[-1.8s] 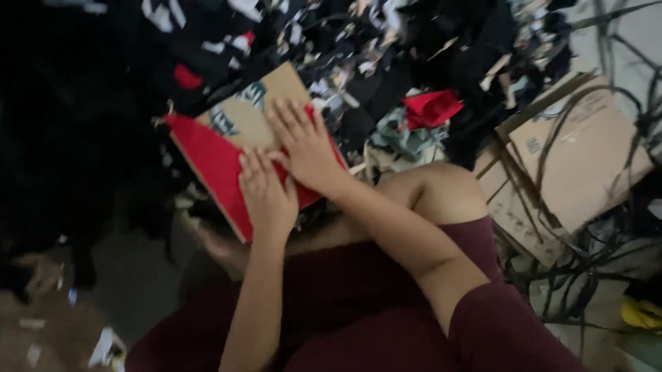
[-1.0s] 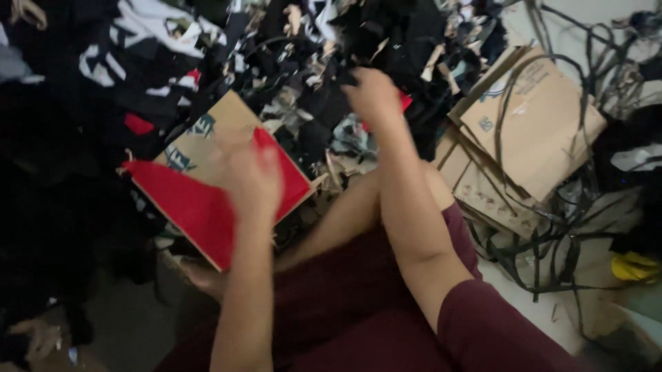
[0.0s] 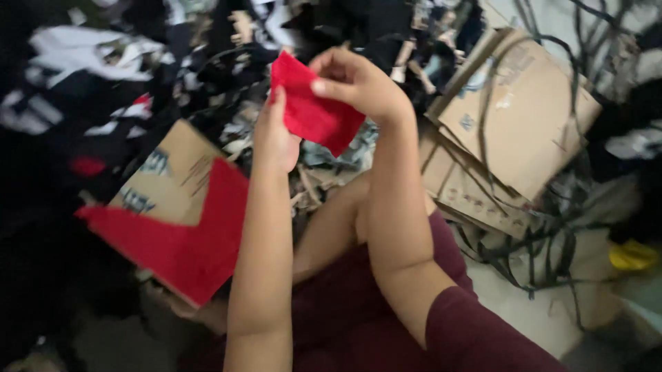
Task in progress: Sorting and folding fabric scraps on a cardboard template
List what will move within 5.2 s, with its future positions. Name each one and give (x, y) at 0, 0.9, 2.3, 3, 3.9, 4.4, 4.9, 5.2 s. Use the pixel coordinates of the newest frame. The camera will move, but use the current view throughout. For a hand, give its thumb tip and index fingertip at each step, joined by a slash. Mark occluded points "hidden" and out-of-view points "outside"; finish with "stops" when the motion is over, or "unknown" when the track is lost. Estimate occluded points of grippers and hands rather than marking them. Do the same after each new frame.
small red fabric piece: (316, 105) (196, 198) (179, 184) (175, 179) (179, 183) (170, 182) (163, 180) (158, 195)
left hand: (276, 90)/(291, 79) (145, 216)/(130, 208) (139, 226)/(118, 203) (179, 208)/(141, 192) (120, 201)/(109, 201) (172, 214)/(138, 194) (174, 213)/(144, 194) (178, 203)/(143, 185)
right hand: (315, 87)/(313, 74) (190, 188)/(180, 168) (196, 176)/(170, 168) (177, 217)/(159, 179) (195, 179)/(173, 172) (173, 210)/(150, 179) (171, 220)/(150, 180) (196, 162)/(177, 124)

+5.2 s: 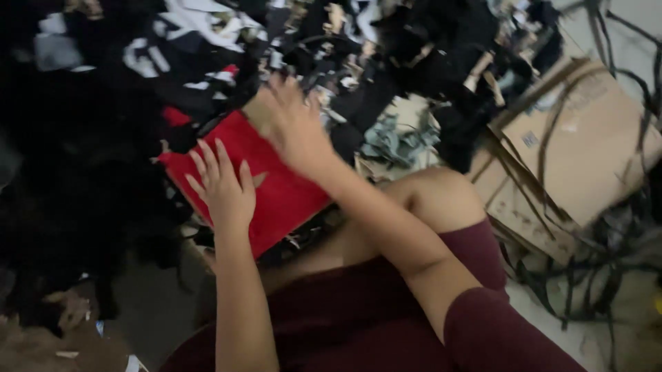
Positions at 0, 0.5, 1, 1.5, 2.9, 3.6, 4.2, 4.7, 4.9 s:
black fabric piece: (363, 106) (366, 95) (364, 89) (309, 178) (229, 142) (246, 141) (258, 144) (250, 142) (261, 145)
left hand: (247, 162)/(220, 139) (363, 114)/(356, 113) (366, 106)/(354, 107) (299, 141)/(295, 136) (262, 181)/(252, 162) (279, 172)/(276, 171) (264, 162)/(243, 143) (263, 171)/(239, 147) (251, 176)/(230, 147)
right hand: (270, 128)/(264, 89) (364, 98)/(386, 92) (377, 58)/(385, 58) (331, 162)/(307, 140) (253, 131)/(236, 105) (271, 114)/(259, 113) (283, 126)/(264, 107) (252, 154)/(249, 118) (247, 163)/(241, 123)

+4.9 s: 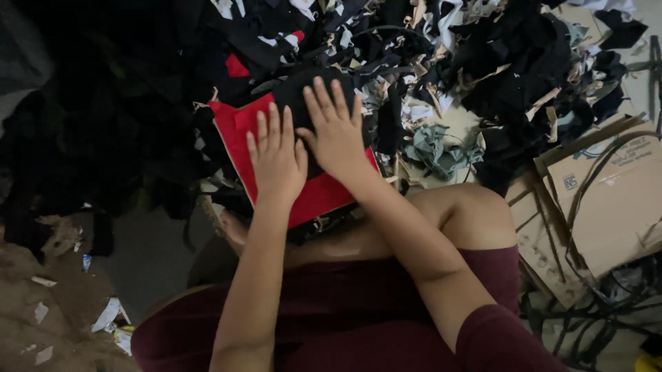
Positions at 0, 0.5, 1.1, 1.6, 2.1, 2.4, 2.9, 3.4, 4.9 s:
grey-green fabric scrap bunch: (441, 153) (441, 153) (441, 153) (441, 153) (414, 113) (436, 72) (444, 82) (452, 94) (479, 90)
dark crumpled fabric scrap: hidden hidden hidden hidden hidden hidden (415, 66) (368, 44) (493, 20)
left hand: (299, 145)/(287, 110) (294, 147)/(284, 113) (295, 150)/(284, 115) (293, 146)/(282, 113) (337, 131)/(326, 89) (426, 110)/(422, 76) (408, 73)/(409, 57) (385, 58)/(388, 58) (427, 13)/(438, 21)
right hand: (298, 131)/(306, 89) (291, 139)/(290, 103) (293, 140)/(293, 106) (391, 115)/(393, 97) (428, 112)/(427, 110) (452, 68)/(449, 65) (427, 67)/(429, 45) (475, 43)/(483, 30) (512, 8)/outside

